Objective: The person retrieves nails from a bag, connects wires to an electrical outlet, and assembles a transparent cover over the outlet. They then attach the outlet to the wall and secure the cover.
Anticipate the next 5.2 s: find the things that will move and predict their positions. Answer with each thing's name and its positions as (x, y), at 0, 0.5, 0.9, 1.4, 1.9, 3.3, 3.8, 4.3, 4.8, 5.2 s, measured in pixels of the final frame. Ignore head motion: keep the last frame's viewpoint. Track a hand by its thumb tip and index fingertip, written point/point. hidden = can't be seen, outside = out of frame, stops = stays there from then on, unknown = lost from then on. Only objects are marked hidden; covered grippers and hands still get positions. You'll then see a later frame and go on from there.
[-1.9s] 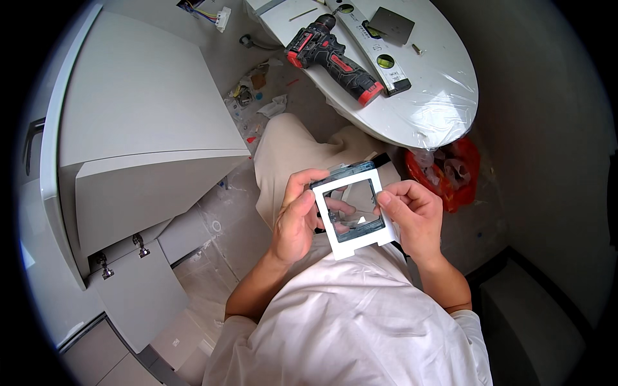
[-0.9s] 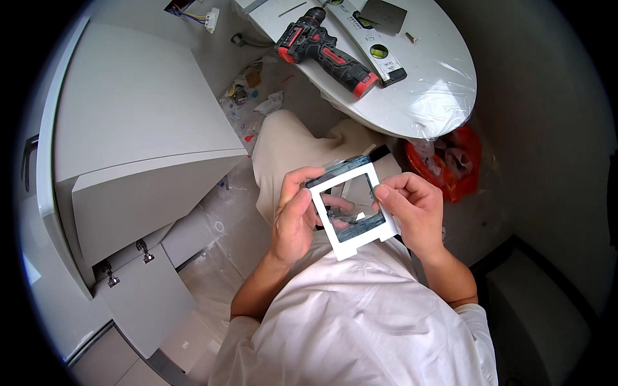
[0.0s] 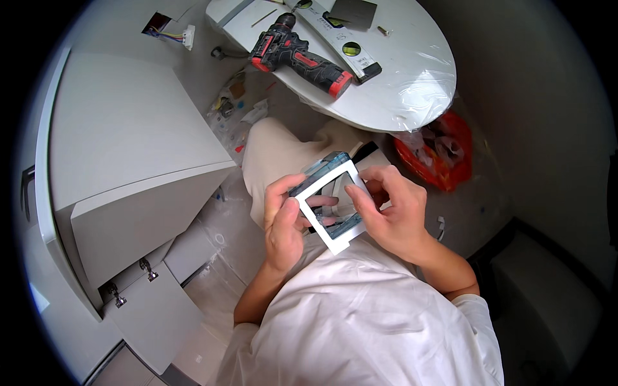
transparent outlet cover with white frame: (331, 201) (328, 199) (328, 200) (333, 199) (343, 214) (334, 242) (333, 243) (329, 209) (333, 220) (338, 207)
left hand: (290, 200)/(300, 176) (285, 202)/(295, 175) (287, 202)/(296, 177) (300, 206)/(305, 181) (300, 195)/(316, 181) (323, 215)/(326, 206) (321, 217)/(324, 209) (313, 209)/(302, 206) (315, 215)/(306, 228) (311, 207)/(300, 188)
right hand: (355, 188)/(364, 180) (353, 182)/(364, 180) (353, 179)/(368, 183) (357, 181)/(376, 191) (358, 194)/(355, 170) (345, 219)/(344, 209) (339, 216)/(338, 210) (344, 191)/(351, 177) (346, 206)/(347, 193) (349, 206)/(350, 171)

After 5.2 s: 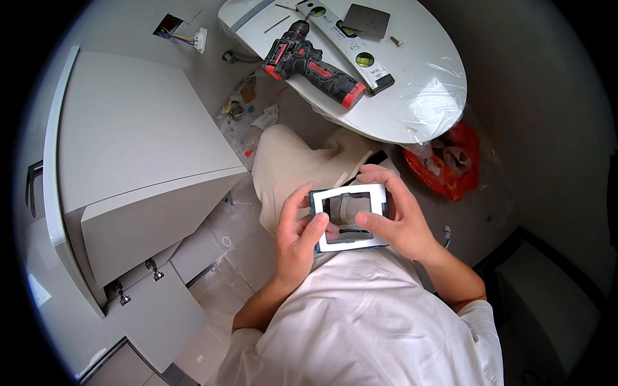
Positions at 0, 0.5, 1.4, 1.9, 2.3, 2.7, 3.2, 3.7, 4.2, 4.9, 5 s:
transparent outlet cover with white frame: (349, 217) (353, 244) (347, 236) (344, 237) (348, 237) (347, 239) (347, 240) (343, 237) (346, 238) (354, 241) (354, 240)
left hand: (322, 217)/(311, 197) (331, 239)/(330, 214) (316, 223)/(320, 217) (330, 230)/(323, 217) (332, 225)/(326, 210) (331, 228)/(328, 213) (332, 228)/(330, 214) (334, 218)/(331, 203) (333, 217)/(336, 204) (338, 230)/(342, 221) (338, 228)/(341, 219)
right hand: (360, 217)/(361, 183) (375, 226)/(369, 214) (366, 214)/(361, 194) (369, 207)/(360, 200) (370, 208)/(362, 190) (363, 215)/(358, 198) (366, 228)/(356, 197) (370, 228)/(351, 195) (373, 226)/(353, 191) (376, 229)/(362, 200) (376, 229)/(361, 201)

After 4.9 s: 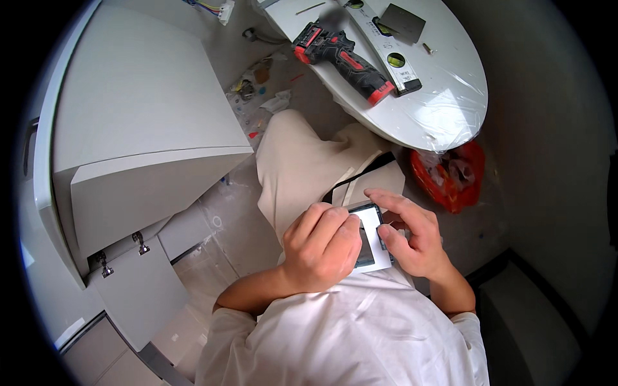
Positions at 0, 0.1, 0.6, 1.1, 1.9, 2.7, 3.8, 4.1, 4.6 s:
transparent outlet cover with white frame: (363, 238) (362, 238) (341, 235) (337, 221) (330, 212) (333, 210) (340, 216) (342, 218) (348, 214)
left hand: (347, 226)/(355, 217) (347, 223)/(354, 215) (312, 181)/(355, 188) (302, 187)/(356, 176) (284, 184)/(340, 161) (291, 185)/(341, 158) (291, 172)/(352, 174) (288, 174)/(354, 173) (298, 187)/(358, 173)
right hand: (385, 229)/(376, 198) (385, 229)/(375, 199) (370, 217)/(356, 193) (360, 216)/(359, 196) (370, 199)/(370, 171) (347, 207)/(352, 189) (346, 193)/(351, 177) (346, 194)/(351, 181) (350, 189)/(355, 180)

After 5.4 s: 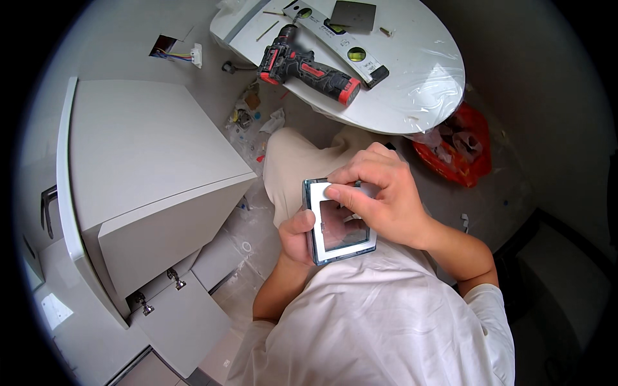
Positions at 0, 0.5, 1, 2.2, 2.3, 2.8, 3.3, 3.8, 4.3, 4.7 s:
transparent outlet cover with white frame: (340, 221) (323, 213) (323, 202) (347, 221) (349, 222) (350, 225) (358, 229) (355, 233) (357, 237) (360, 236)
left hand: (305, 216)/(346, 182) (284, 213)/(327, 157) (292, 220)/(300, 161) (328, 212)/(319, 197) (330, 213)/(321, 198) (331, 216)/(323, 201) (336, 220)/(329, 206) (338, 223)/(329, 210) (351, 224)/(333, 206) (344, 228)/(333, 209)
right hand: (337, 195)/(340, 186) (363, 183)/(364, 146) (349, 209)/(344, 166) (365, 224)/(353, 188) (369, 223)/(357, 187) (375, 220)/(360, 197) (384, 220)/(371, 204) (365, 221)/(352, 195) (353, 214)/(338, 186) (363, 210)/(344, 180)

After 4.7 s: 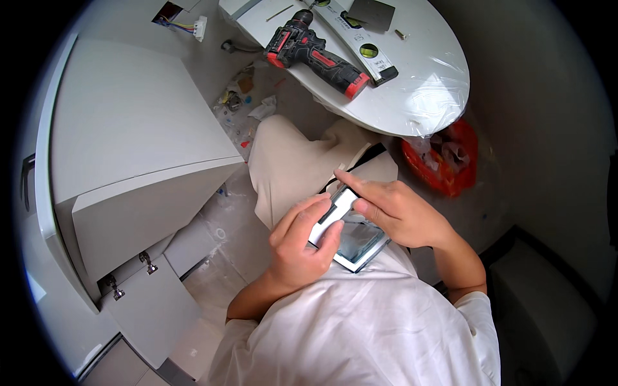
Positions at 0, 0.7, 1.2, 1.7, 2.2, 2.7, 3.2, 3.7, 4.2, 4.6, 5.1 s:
transparent outlet cover with white frame: (352, 233) (355, 233) (355, 231) (358, 231) (358, 231) (353, 229) (359, 234) (361, 232) (361, 234) (366, 231) (375, 210)
left hand: (335, 223)/(328, 203) (337, 225)/(331, 205) (339, 222)/(333, 201) (345, 221)/(339, 202) (343, 225)/(338, 205) (336, 226)/(330, 198) (327, 224)/(333, 204) (335, 216)/(343, 203) (344, 254)/(337, 198) (350, 261)/(342, 192) (335, 237)/(326, 185)
right hand: (357, 207)/(341, 174) (374, 206)/(346, 184) (375, 206)/(346, 184) (380, 206)/(346, 182) (376, 205)/(347, 186) (348, 203)/(338, 189) (353, 189)/(343, 200) (344, 201)/(346, 202) (374, 192)/(356, 179) (384, 212)/(372, 175) (397, 193)/(396, 165)

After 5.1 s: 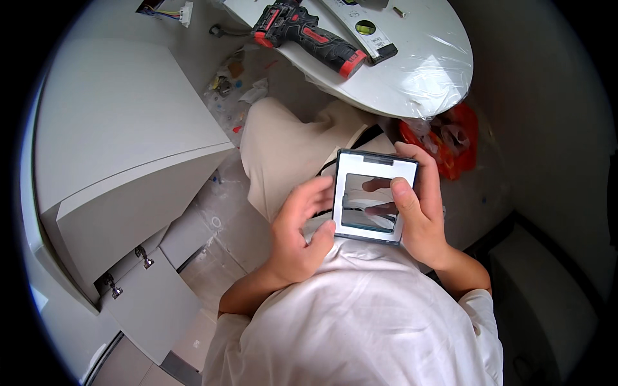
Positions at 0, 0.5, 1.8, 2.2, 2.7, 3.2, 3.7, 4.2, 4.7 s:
transparent outlet cover with white frame: (374, 197) (362, 195) (355, 197) (345, 202) (339, 206) (341, 207) (338, 211) (345, 209) (334, 190)
left hand: (331, 226)/(321, 170) (322, 217)/(316, 190) (317, 211)/(311, 196) (310, 206)/(304, 203) (304, 207)/(296, 207) (306, 206)/(301, 206) (302, 209)/(296, 216) (303, 200)/(297, 165) (301, 188)/(289, 146)
right hand: (398, 179)/(396, 148) (376, 202)/(395, 155) (370, 197)/(381, 155) (366, 208)/(375, 167) (351, 217)/(364, 176) (353, 212)/(366, 174) (347, 221)/(359, 180) (373, 199)/(364, 158) (373, 162)/(353, 133)

